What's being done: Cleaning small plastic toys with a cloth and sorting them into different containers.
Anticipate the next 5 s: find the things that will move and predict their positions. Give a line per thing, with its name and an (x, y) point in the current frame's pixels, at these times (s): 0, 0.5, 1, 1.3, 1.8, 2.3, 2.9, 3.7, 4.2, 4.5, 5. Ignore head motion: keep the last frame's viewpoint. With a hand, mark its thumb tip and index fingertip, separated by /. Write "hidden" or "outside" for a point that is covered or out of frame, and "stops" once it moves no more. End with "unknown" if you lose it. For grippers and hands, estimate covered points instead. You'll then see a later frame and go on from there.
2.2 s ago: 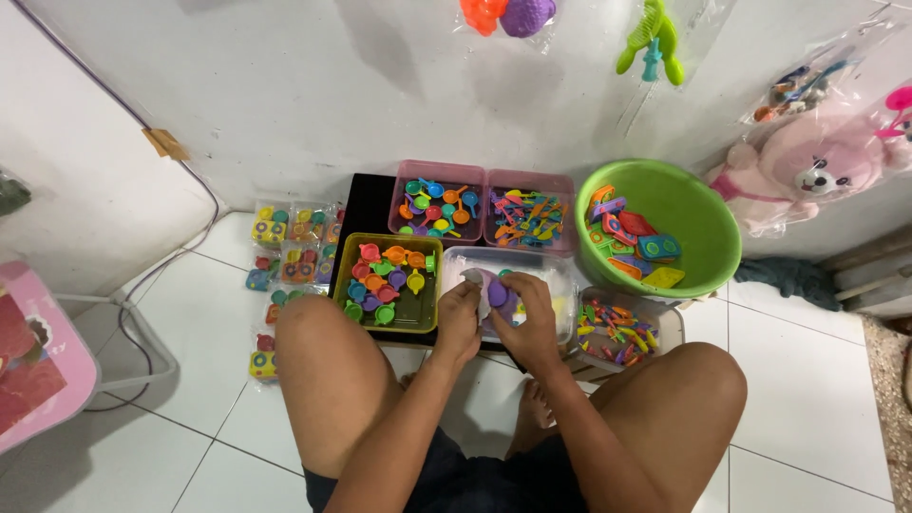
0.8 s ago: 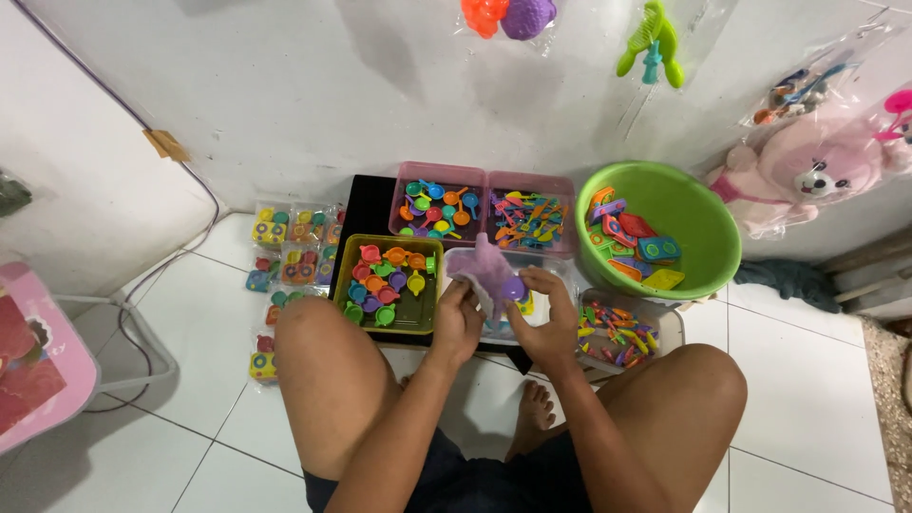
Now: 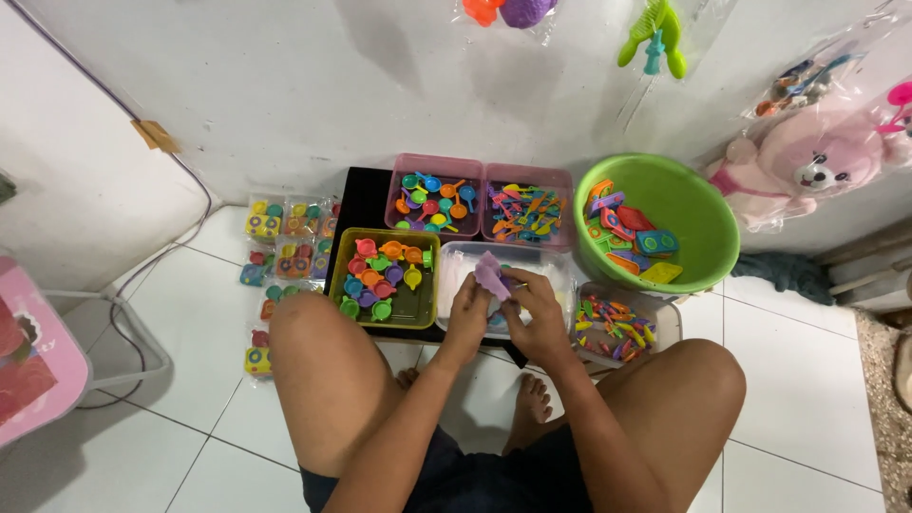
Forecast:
light purple cloth: (489, 276) (493, 288) (485, 284) (476, 285) (474, 287) (483, 286) (485, 288) (497, 281) (491, 291) (490, 295) (498, 292)
left hand: (492, 282)/(497, 266) (485, 286)/(495, 297) (461, 285)/(476, 293) (448, 267)/(481, 277) (429, 255)/(472, 269) (450, 262)/(492, 272) (441, 269)/(479, 266) (530, 327)/(502, 267) (449, 268)/(498, 267) (472, 271)/(491, 269) (473, 265)/(484, 291)
right hand: (506, 298)/(500, 299) (499, 303)/(498, 298) (497, 295)/(505, 276) (480, 301)/(488, 281) (485, 302)/(490, 282) (496, 304)/(493, 281) (510, 292)/(528, 284) (525, 273)/(525, 303) (511, 304)/(514, 276) (520, 307)/(517, 278) (513, 291)/(533, 290)

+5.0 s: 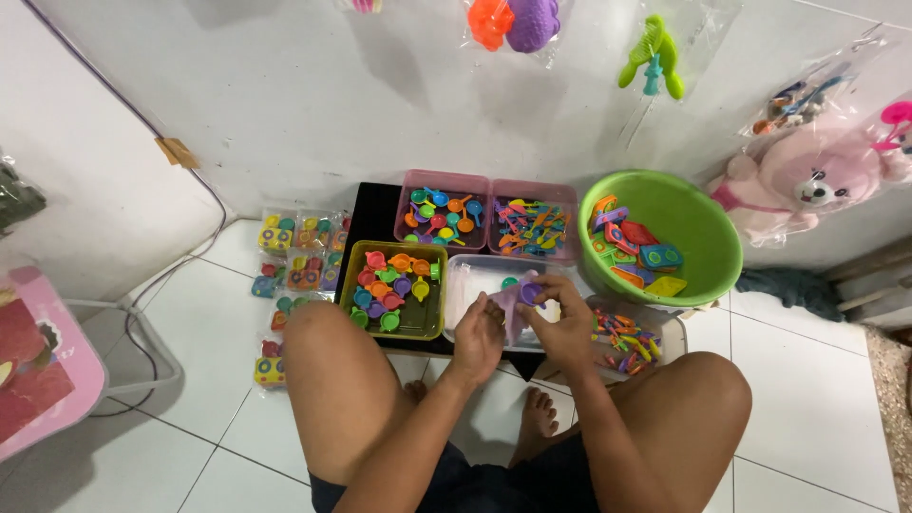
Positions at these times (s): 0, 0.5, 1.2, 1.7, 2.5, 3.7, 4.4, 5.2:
light purple cloth: (504, 306) (500, 306) (496, 300) (494, 304) (485, 293) (494, 302) (491, 298) (499, 305)
purple toy cup: (530, 292) (524, 301) (529, 300) (516, 311) (511, 303) stops
left hand: (480, 280)/(491, 305) (486, 300)/(487, 301) (504, 324)/(511, 326) (500, 298)/(505, 298) (491, 303)/(495, 296) (493, 303)/(493, 302) (489, 304)/(490, 306) (489, 293)/(495, 304)
right hand: (519, 306)/(540, 305) (515, 315)/(519, 285) (520, 311)/(526, 288) (508, 322)/(511, 310) (498, 322)/(505, 317) (510, 316)/(504, 312) (522, 312)/(506, 311) (511, 307)/(513, 301)

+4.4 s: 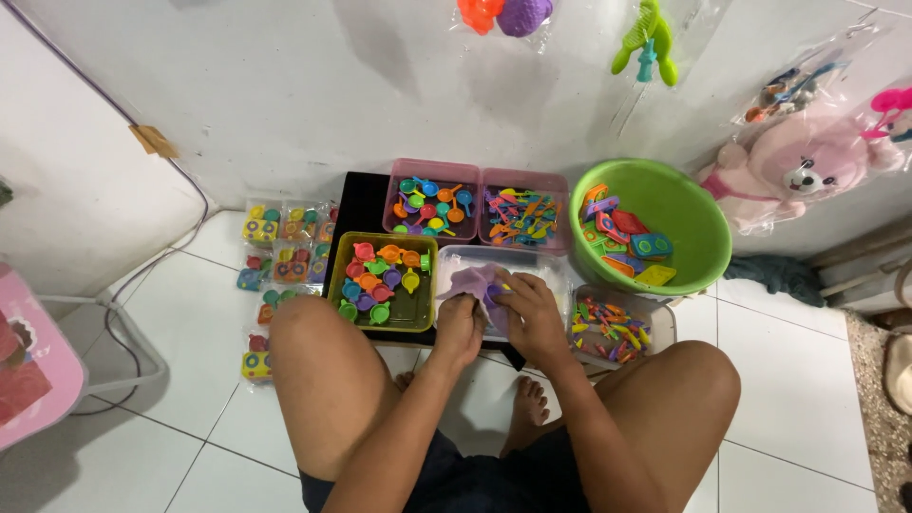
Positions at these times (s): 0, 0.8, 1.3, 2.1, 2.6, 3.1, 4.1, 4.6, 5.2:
light purple cloth: (477, 286) (485, 293) (472, 287) (482, 283) (476, 285) (492, 291) (506, 309) stops
left hand: (475, 292)/(476, 294) (474, 282)/(481, 293) (458, 267)/(462, 289) (477, 306)/(472, 301) (446, 272)/(461, 264) (429, 272)/(471, 262) (467, 276)/(508, 281) (471, 276)/(512, 282) (474, 277)/(509, 278)
right hand: (509, 300)/(492, 300) (497, 296)/(499, 289) (486, 303)/(488, 303) (519, 291)/(529, 268) (552, 314)/(548, 289) (608, 315)/(608, 306) (534, 305)/(535, 310) (508, 311)/(505, 299) (523, 307)/(511, 298)

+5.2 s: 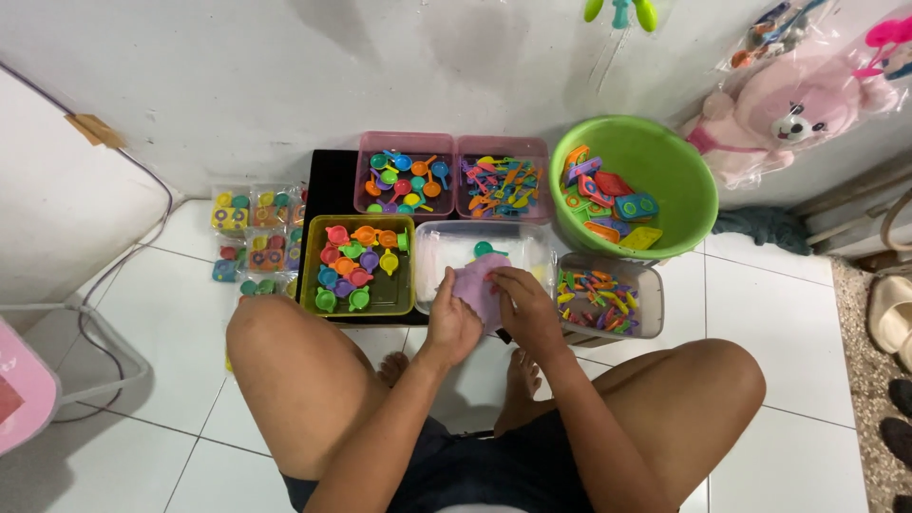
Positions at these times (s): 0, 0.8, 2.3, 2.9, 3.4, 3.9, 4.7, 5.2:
left hand: (449, 258)/(487, 256) (442, 263)/(481, 263) (449, 263)/(488, 260) (448, 267)/(488, 267) (447, 266)/(487, 267) (452, 267)/(487, 261) (462, 275)/(487, 269) (460, 276)/(483, 270)
right hand: (503, 286)/(490, 278) (481, 298)/(473, 293) (499, 285)/(492, 283) (488, 298)/(478, 297) (494, 290)/(487, 288) (494, 287)/(487, 274) (492, 289)/(484, 279) (483, 300)/(473, 291)

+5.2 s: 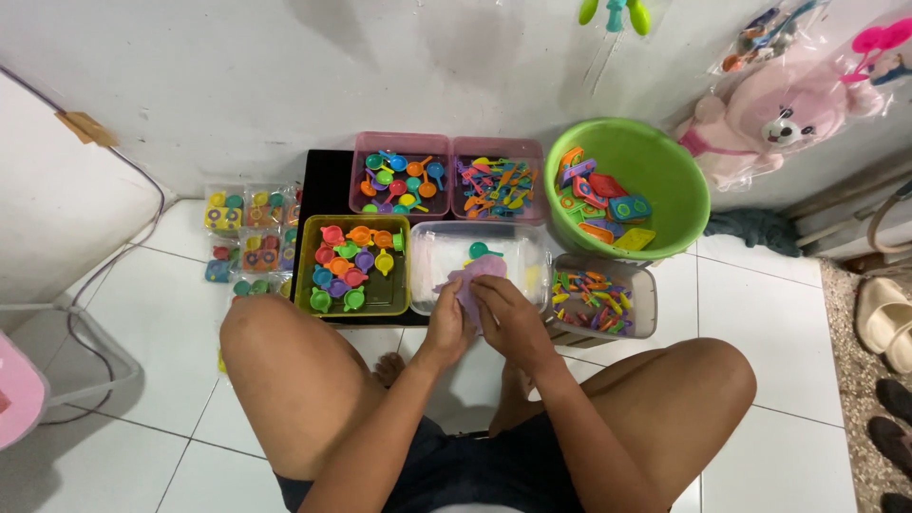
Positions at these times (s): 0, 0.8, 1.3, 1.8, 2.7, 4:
right hand: (480, 300)/(470, 290) (484, 298)/(473, 289) (491, 288)/(483, 279) stops

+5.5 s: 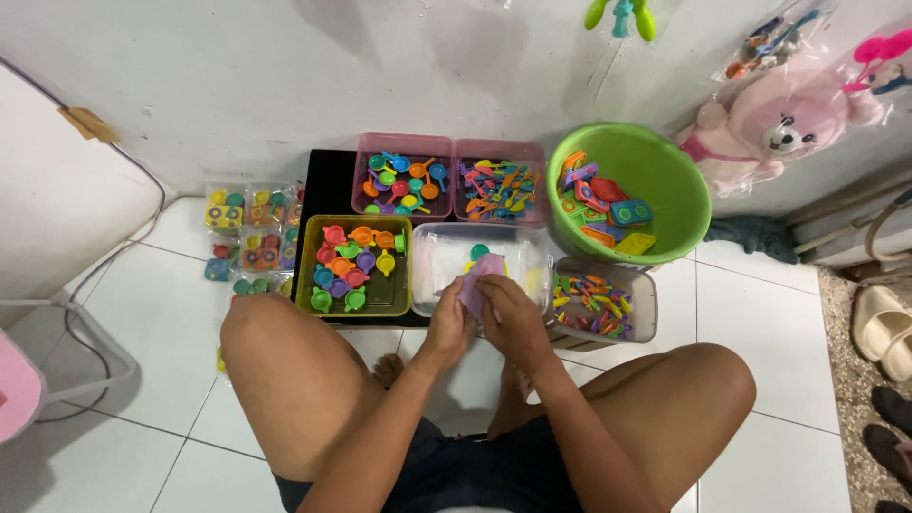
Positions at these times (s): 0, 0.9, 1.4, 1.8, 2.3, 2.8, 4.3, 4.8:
light purple cloth: (480, 281) (479, 278) (474, 274) (453, 272) (461, 269) (477, 266) (443, 292) (447, 296)
left hand: (459, 273)/(488, 269) (456, 277)/(482, 272) (454, 274)/(473, 264) (420, 259)/(442, 247) (434, 267)/(461, 258) (450, 271)/(478, 267) (398, 285)/(422, 270) (404, 292)/(430, 276)
right hand: (487, 297)/(476, 286) (480, 302)/(467, 293) (479, 304)/(467, 294) (519, 276)/(516, 266) (464, 300)/(459, 296) (470, 295)/(471, 293) (613, 303)/(619, 301) (611, 297)/(609, 294)

